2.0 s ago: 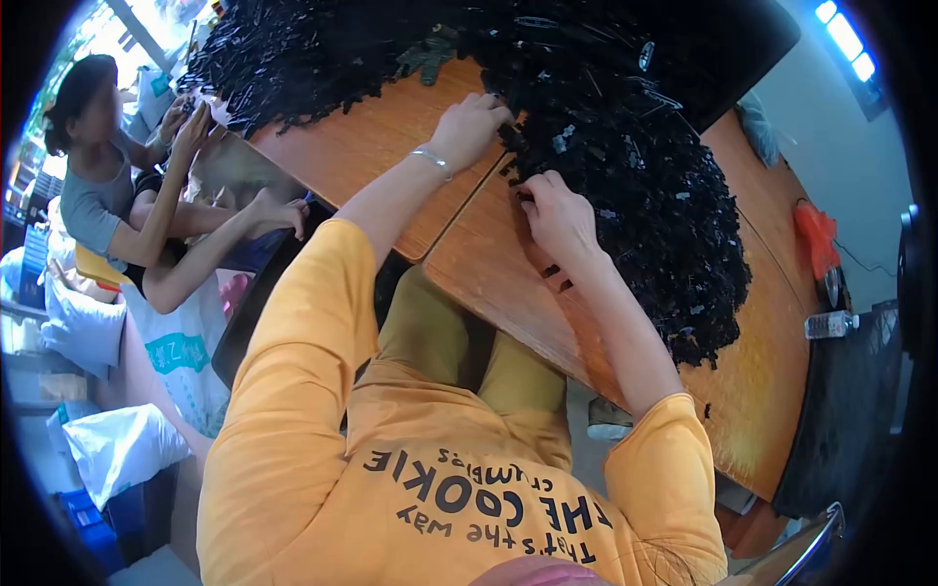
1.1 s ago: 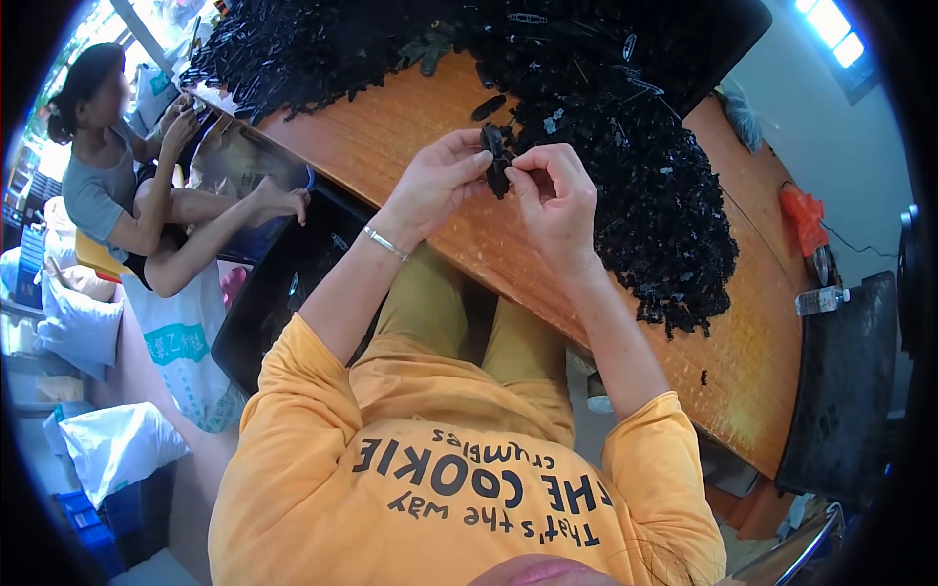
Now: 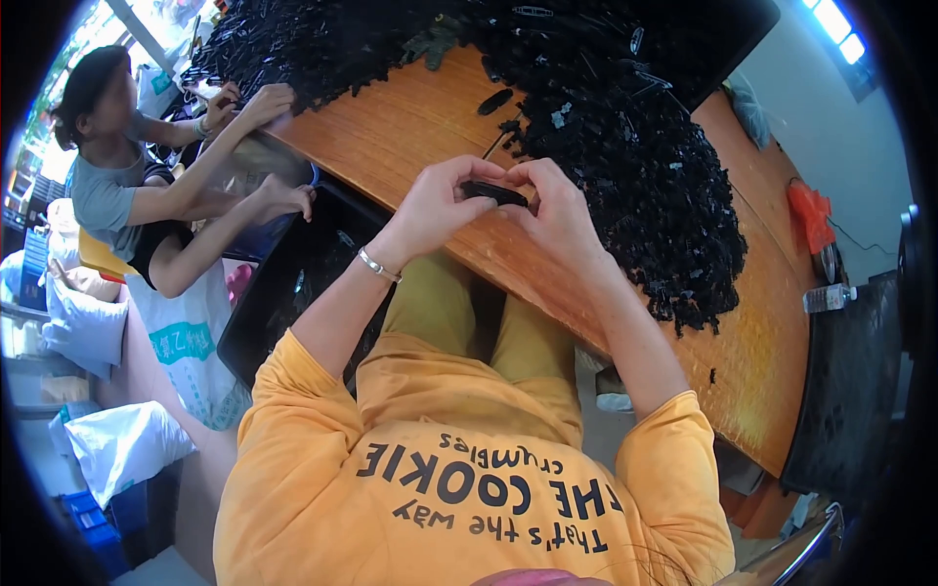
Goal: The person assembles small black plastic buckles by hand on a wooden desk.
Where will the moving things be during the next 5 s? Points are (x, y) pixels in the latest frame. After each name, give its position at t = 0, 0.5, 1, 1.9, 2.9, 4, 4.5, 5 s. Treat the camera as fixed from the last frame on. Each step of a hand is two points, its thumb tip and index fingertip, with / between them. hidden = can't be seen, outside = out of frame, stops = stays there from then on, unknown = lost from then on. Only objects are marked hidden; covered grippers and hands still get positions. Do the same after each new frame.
black oval plastic buckle: (494, 192) (363, 229) hidden hidden hidden hidden hidden hidden
black oval plastic buckle: (495, 101) (495, 101) (499, 95) (487, 162) (376, 221) hidden hidden hidden
black oval plastic buckle: hidden hidden hidden hidden hidden (514, 132) (519, 144) (525, 151)
left hand: (494, 195)/(502, 180) (374, 246)/(379, 229) (497, 103)/(491, 83) (477, 138)/(497, 145) (378, 240)/(384, 225) (506, 124)/(512, 127) (505, 134)/(516, 137) (517, 150)/(530, 138)
right hand: (509, 203)/(513, 188) (482, 190)/(481, 179) (512, 122)/(508, 124) (521, 168)/(514, 161) (509, 179)/(510, 176) (537, 158)/(559, 161) (528, 161)/(546, 158) (541, 158)/(549, 153)

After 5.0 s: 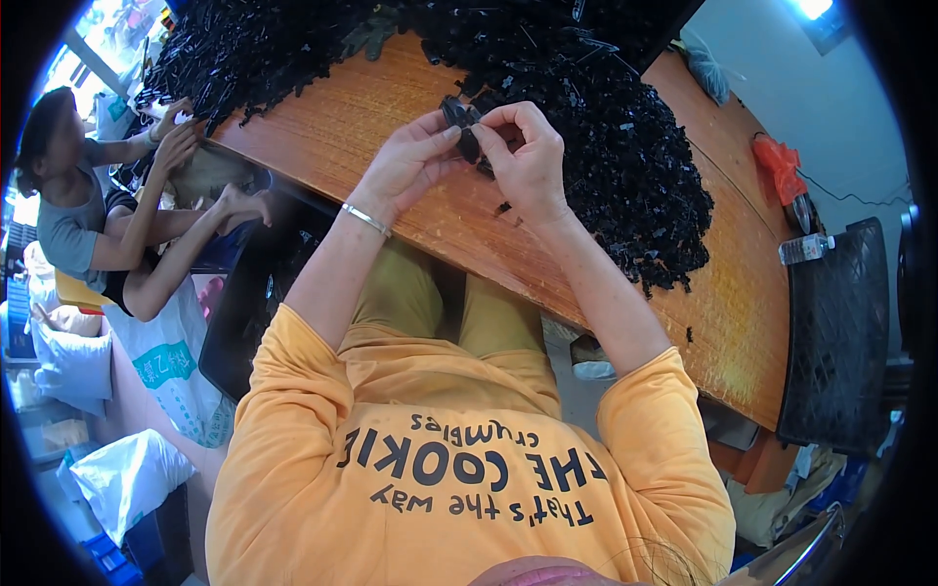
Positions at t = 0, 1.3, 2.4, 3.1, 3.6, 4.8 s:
black oval plastic buckle: hidden hidden hidden (482, 141) (473, 159) hidden
left hand: (454, 128)/(467, 114) (306, 254)/(299, 240) (512, 117)/(502, 103) (469, 130)/(479, 122) (469, 129)/(486, 132) (301, 268)/(304, 243)
right hand: (478, 132)/(486, 126) (438, 159)/(447, 155) (525, 168)/(525, 156) (500, 158)/(510, 149) (501, 170)/(500, 164) (464, 189)/(466, 180)

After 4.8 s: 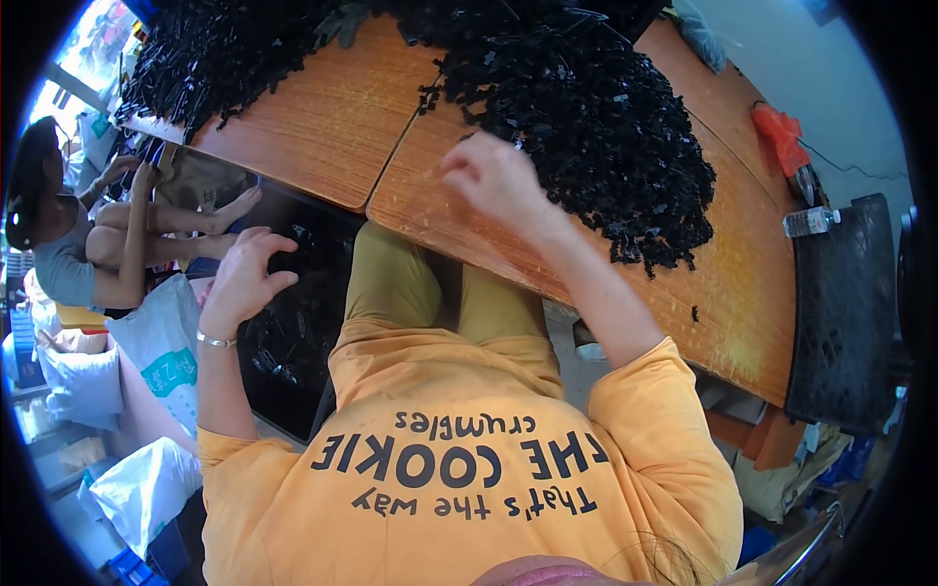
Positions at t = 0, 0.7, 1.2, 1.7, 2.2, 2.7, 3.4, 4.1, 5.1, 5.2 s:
black oval plastic buckle: hidden hidden hidden hidden (495, 88) (491, 115) (470, 151) hidden hidden hidden
left hand: (287, 274)/(288, 247) (467, 61)/(465, 52) (490, 85)/(483, 79) (484, 80)/(487, 69) (489, 88)/(497, 75) (479, 106)/(496, 91) (477, 124)/(485, 138) (304, 268)/(309, 251) (454, 97)/(443, 84) (451, 101)/(439, 88)
right hand: (449, 176)/(450, 167) (482, 147)/(480, 139) (610, 128)/(629, 135) (561, 153)/(580, 153) (528, 126)/(544, 123) (510, 138)/(516, 129) (500, 162)/(501, 156) (421, 214)/(423, 188) (498, 121)/(502, 116) (498, 119)/(502, 115)

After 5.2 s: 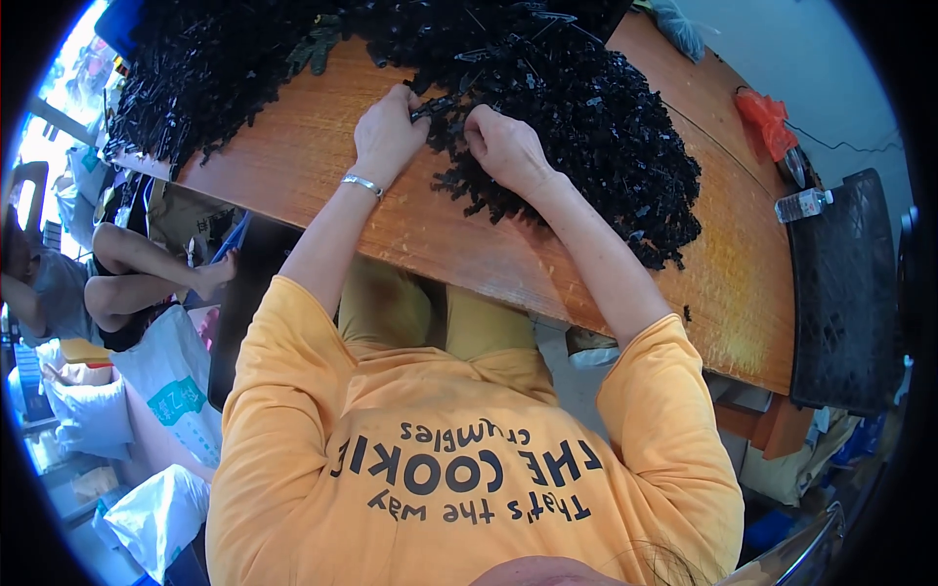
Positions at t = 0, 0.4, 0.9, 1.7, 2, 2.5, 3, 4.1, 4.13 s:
black oval plastic buckle: (431, 108) (422, 141) (416, 149) (413, 166) (407, 179) (421, 188) (384, 203) stops
left hand: (423, 120)/(410, 109) (413, 151)/(397, 141) (418, 158)/(408, 141) (425, 179)/(423, 155) (422, 192)/(418, 170) (419, 203)/(415, 182) (377, 214)/(375, 188) (406, 217)/(406, 198) (404, 218)/(404, 199)
right hand: (470, 135)/(474, 130) (460, 146)/(461, 132) (444, 151)/(450, 140) (443, 168)/(439, 162) (436, 187)/(437, 179) (432, 201)/(435, 185) (399, 219)/(403, 192) (416, 211)/(411, 206) (416, 212)/(412, 207)

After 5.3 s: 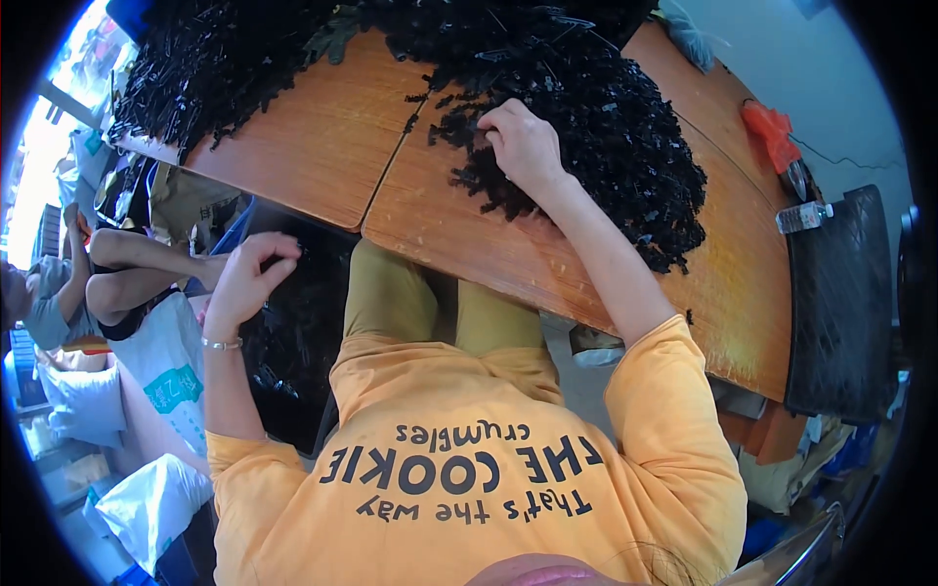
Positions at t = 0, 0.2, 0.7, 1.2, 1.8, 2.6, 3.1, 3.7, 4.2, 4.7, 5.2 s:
black oval plastic buckle: hidden hidden (445, 47) (454, 68) (470, 107) (398, 182) hidden hidden hidden hidden hidden
black oval plastic buckle: hidden hidden hidden hidden hidden hidden hidden (441, 63) (450, 104) (443, 119) (403, 187)
left hand: (291, 259)/(294, 250) (368, 152)/(369, 145) (452, 81)/(441, 64) (453, 113)/(449, 96) (478, 128)/(474, 102) (423, 197)/(419, 182) (310, 234)/(310, 214) (434, 74)/(426, 57) (457, 124)/(452, 88) (450, 138)/(444, 102) (417, 205)/(414, 185)
right hand: (483, 141)/(477, 134) (480, 134)/(474, 125) (479, 133)/(484, 124) (485, 138)/(499, 134) (496, 120)/(504, 116) (413, 209)/(435, 197) (478, 117)/(463, 112) (485, 131)/(485, 119) (465, 113)/(476, 111) (458, 138)/(473, 134) (408, 223)/(431, 212)

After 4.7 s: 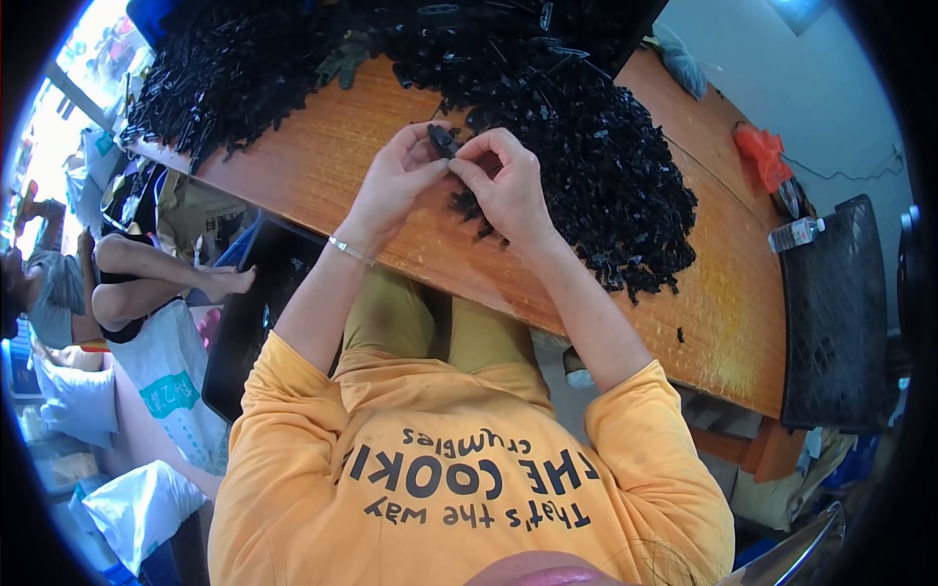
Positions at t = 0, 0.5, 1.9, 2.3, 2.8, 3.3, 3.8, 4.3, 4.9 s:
black oval plastic buckle: (444, 142) (405, 206) hidden hidden hidden hidden hidden hidden hidden
black oval plastic buckle: hidden hidden hidden hidden hidden (458, 131) (453, 139) (443, 162) (327, 249)
left hand: (450, 160)/(446, 127) (417, 223)/(416, 204) (464, 143)/(470, 141) (466, 120)/(456, 115) (461, 122)/(450, 114) (450, 138)/(448, 119) (452, 149)/(452, 128) (447, 175)/(444, 153) (327, 269)/(332, 252)
right hand: (457, 161)/(471, 157) (409, 240)/(431, 231) (485, 149)/(495, 144) (490, 159)/(503, 160) (485, 171)/(497, 167) (481, 148)/(485, 142) (478, 150)/(481, 146) (467, 177)/(469, 168) (394, 229)/(398, 222)

